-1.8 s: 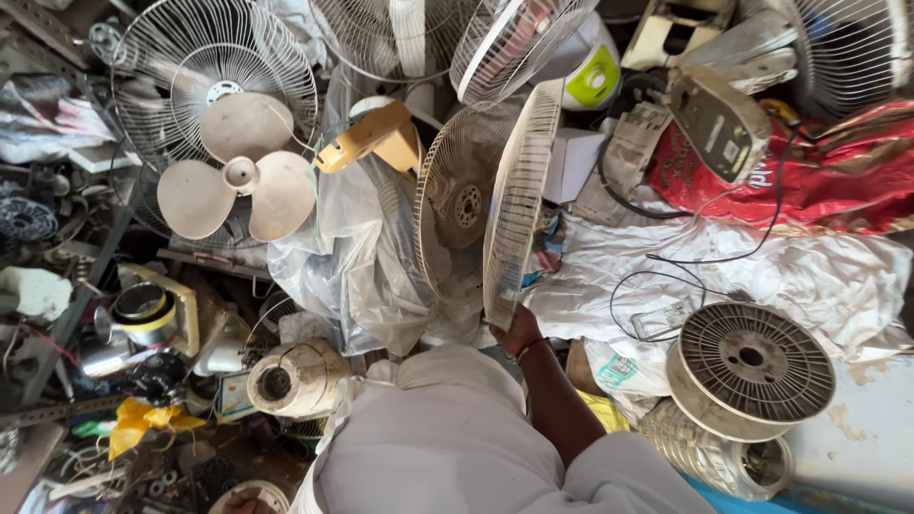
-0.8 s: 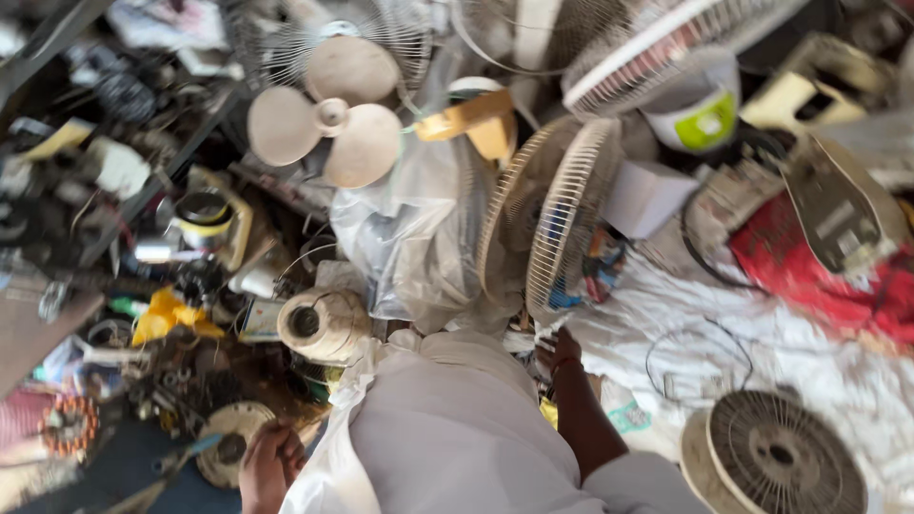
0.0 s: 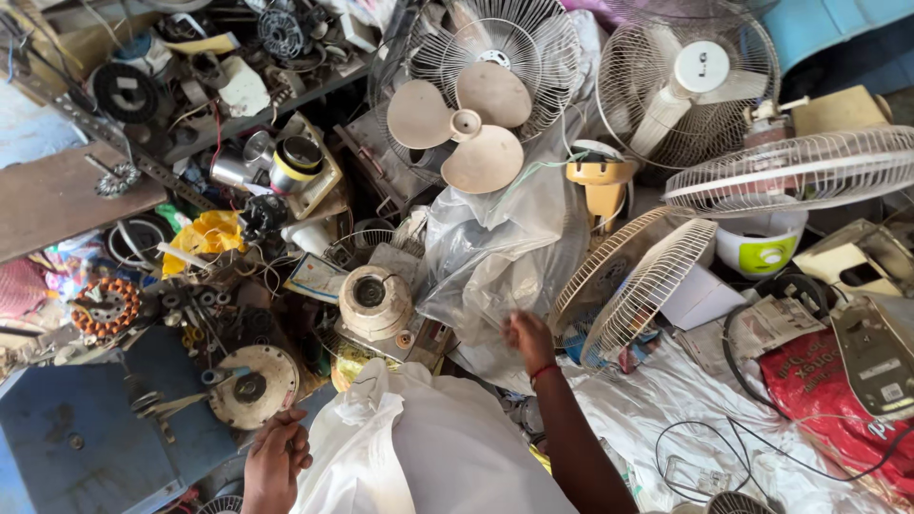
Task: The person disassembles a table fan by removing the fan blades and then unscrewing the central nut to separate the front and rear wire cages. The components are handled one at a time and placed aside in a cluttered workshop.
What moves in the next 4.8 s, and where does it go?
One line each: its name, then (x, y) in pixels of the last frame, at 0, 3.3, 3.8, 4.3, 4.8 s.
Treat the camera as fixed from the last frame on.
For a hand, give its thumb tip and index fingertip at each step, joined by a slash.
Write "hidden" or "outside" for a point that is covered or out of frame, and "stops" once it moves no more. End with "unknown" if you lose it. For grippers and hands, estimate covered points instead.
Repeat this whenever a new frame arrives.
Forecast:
beige three-blade fan propeller: (464, 124) (487, 64) (489, 60) (484, 54) (472, 48)
white wire rear fan cage: (486, 69) (486, 51) (488, 55) (493, 46) (459, 68)
right hand: (511, 304)/(504, 304) (520, 111)/(527, 124) (528, 100)/(537, 120) (529, 88)/(518, 98) (532, 68)/(511, 63)

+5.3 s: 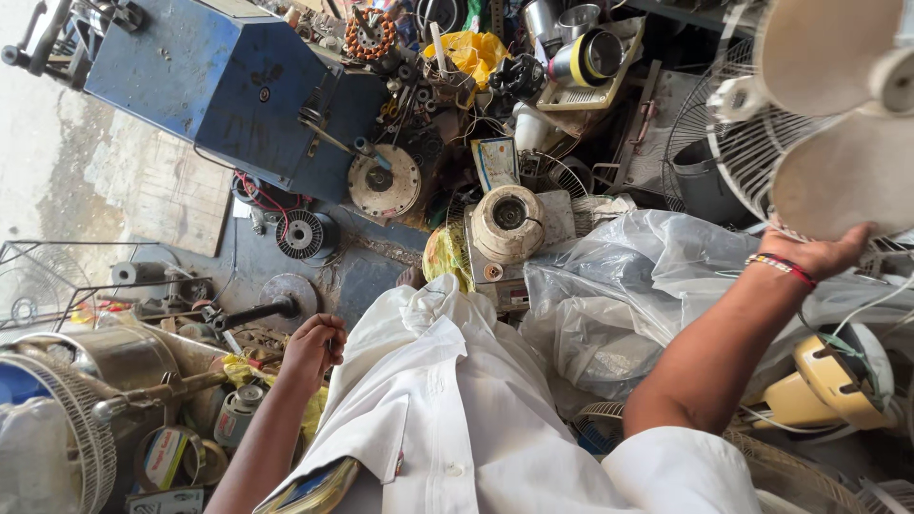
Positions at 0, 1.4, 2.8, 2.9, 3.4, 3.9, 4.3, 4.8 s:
beige three-blade fan propeller: (893, 83) (490, 263) (469, 294) (466, 292) (513, 283) (668, 421) outside outside
white wire rear fan cage: (835, 114) (477, 242) (467, 262) (464, 268) (463, 282) (451, 261) (459, 267) (468, 267)
white plastic locking nut: (738, 99) hidden (399, 354) (398, 355) (396, 357) (384, 354) (392, 351) (404, 350)
left hand: (333, 327)/(341, 323) (334, 258)/(373, 271) (367, 297)/(381, 289) (366, 302)/(381, 290) (358, 308)/(382, 279) (342, 305)/(365, 276) (344, 303)/(373, 274) (351, 307)/(385, 278)
right hand: (892, 216)/(879, 170) (567, 365)/(562, 339) (447, 314)/(472, 266) (444, 309)/(472, 264) (500, 299)/(549, 252) (674, 441)/(745, 406) outside outside

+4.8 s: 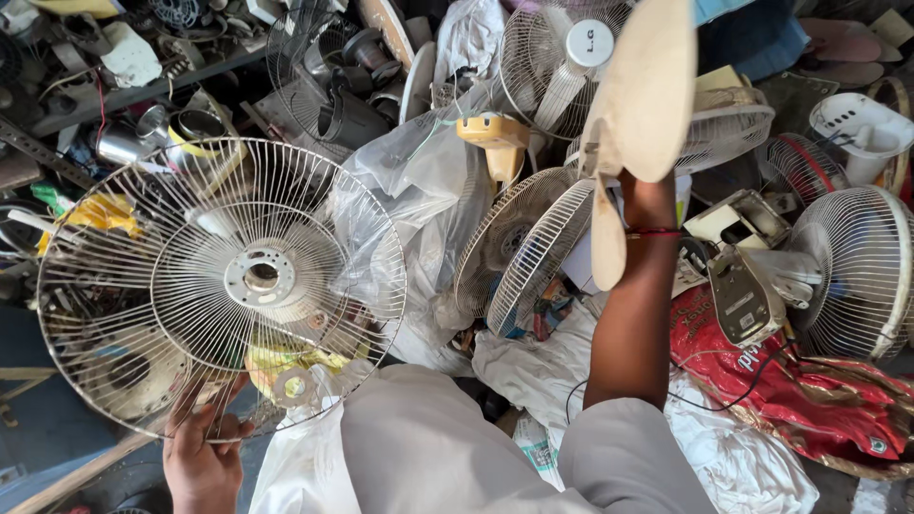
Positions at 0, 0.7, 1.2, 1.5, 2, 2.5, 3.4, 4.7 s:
beige three-blade fan propeller: (614, 154) (558, 151) (551, 149) (552, 146) (536, 159) stops
white wire rear fan cage: (257, 277) (253, 279) (255, 275) (254, 273) (209, 286) (156, 320) (168, 315) (174, 297)
white plastic locking nut: (294, 385) (300, 382) (300, 379) (306, 373) (270, 391) (237, 424) (239, 421) (254, 415)
left hand: (207, 410)/(209, 365) (216, 411)/(212, 375) (217, 408)/(211, 374) (219, 406)/(208, 375) (184, 432)/(167, 398) (142, 486)/(122, 449) (143, 474)/(133, 433) (150, 455)/(132, 418)
right hand: (643, 130)/(633, 106) (552, 160)/(563, 122) (539, 152)/(557, 123) (546, 131)/(563, 108) (524, 163)/(523, 153) (380, 303)/(381, 288) (359, 337)/(360, 327) (400, 315)/(395, 307)

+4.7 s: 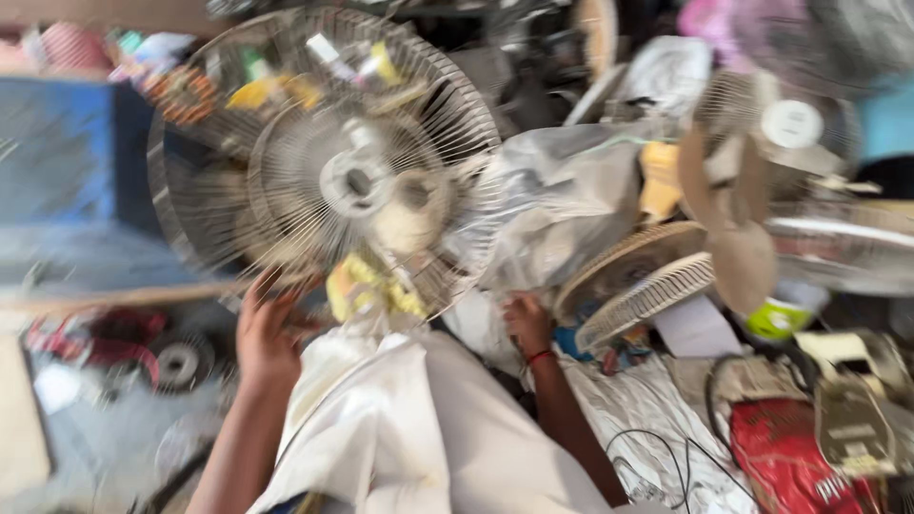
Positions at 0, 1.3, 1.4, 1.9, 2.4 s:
white wire rear fan cage: (354, 183) (368, 214) (369, 213) (366, 243) (344, 252)
white plastic locking nut: (367, 314) (389, 299) (424, 284) (115, 198) outside
left hand: (283, 303)/(278, 266) (289, 322)/(285, 289) (290, 317)/(289, 286) (308, 317)/(308, 293) (295, 333)/(296, 305)
right hand: (509, 292)/(505, 283) (390, 310)/(396, 273) (419, 291)/(422, 255) (134, 214)/(100, 169) (18, 185)/outside

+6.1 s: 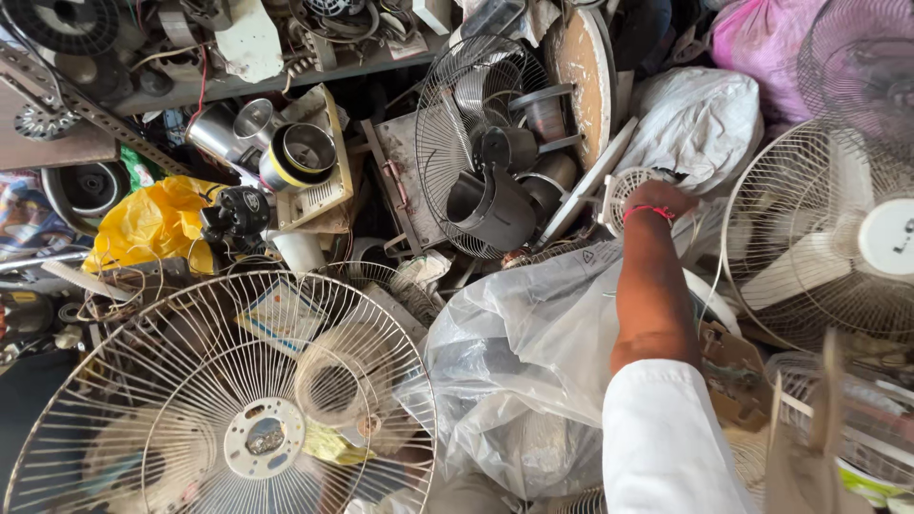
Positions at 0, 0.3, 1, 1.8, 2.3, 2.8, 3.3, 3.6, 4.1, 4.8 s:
white wire rear fan cage: hidden (258, 436) (139, 495) hidden outside outside outside outside outside (320, 431)
round white vented motor cover: (631, 200) (644, 159) (533, 213) (377, 403) (328, 401) (319, 408) (323, 411) (324, 423) stops
right hand: (639, 194)/(660, 190) (657, 159)/(675, 153) (554, 227)/(564, 220) (376, 424)/(383, 414) (311, 414)/(322, 405) (302, 425)/(312, 411) (302, 452)/(315, 412) (279, 450)/(314, 412) (438, 366)/(392, 375) (465, 383)/(459, 356)

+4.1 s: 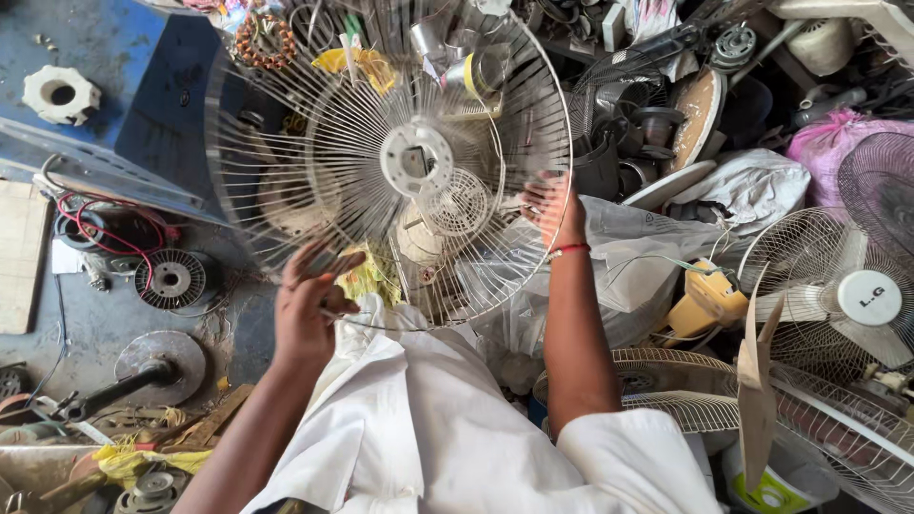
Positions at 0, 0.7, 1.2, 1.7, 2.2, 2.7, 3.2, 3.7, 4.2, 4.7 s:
white wire rear fan cage: (414, 160) (458, 186) (456, 182) (457, 183) (460, 183) (459, 185) (457, 187) (453, 190) (421, 186) (421, 186)
left hand: (326, 281)/(320, 239) (385, 248)/(389, 224) (384, 242)/(386, 221) (388, 239)/(388, 224) (381, 224)/(380, 222) (381, 238)/(378, 224) (379, 244)/(373, 228) (383, 233)/(365, 231) (313, 249)/(314, 249) (221, 308)/(230, 304)
right hand: (571, 157)/(534, 162) (557, 208)/(559, 194) (548, 208)/(551, 194) (548, 208)/(549, 197) (546, 206)/(546, 198) (543, 207)/(544, 196) (545, 212)/(546, 194) (543, 204)/(549, 198) (534, 149)/(539, 136) (99, 109)/(40, 37)

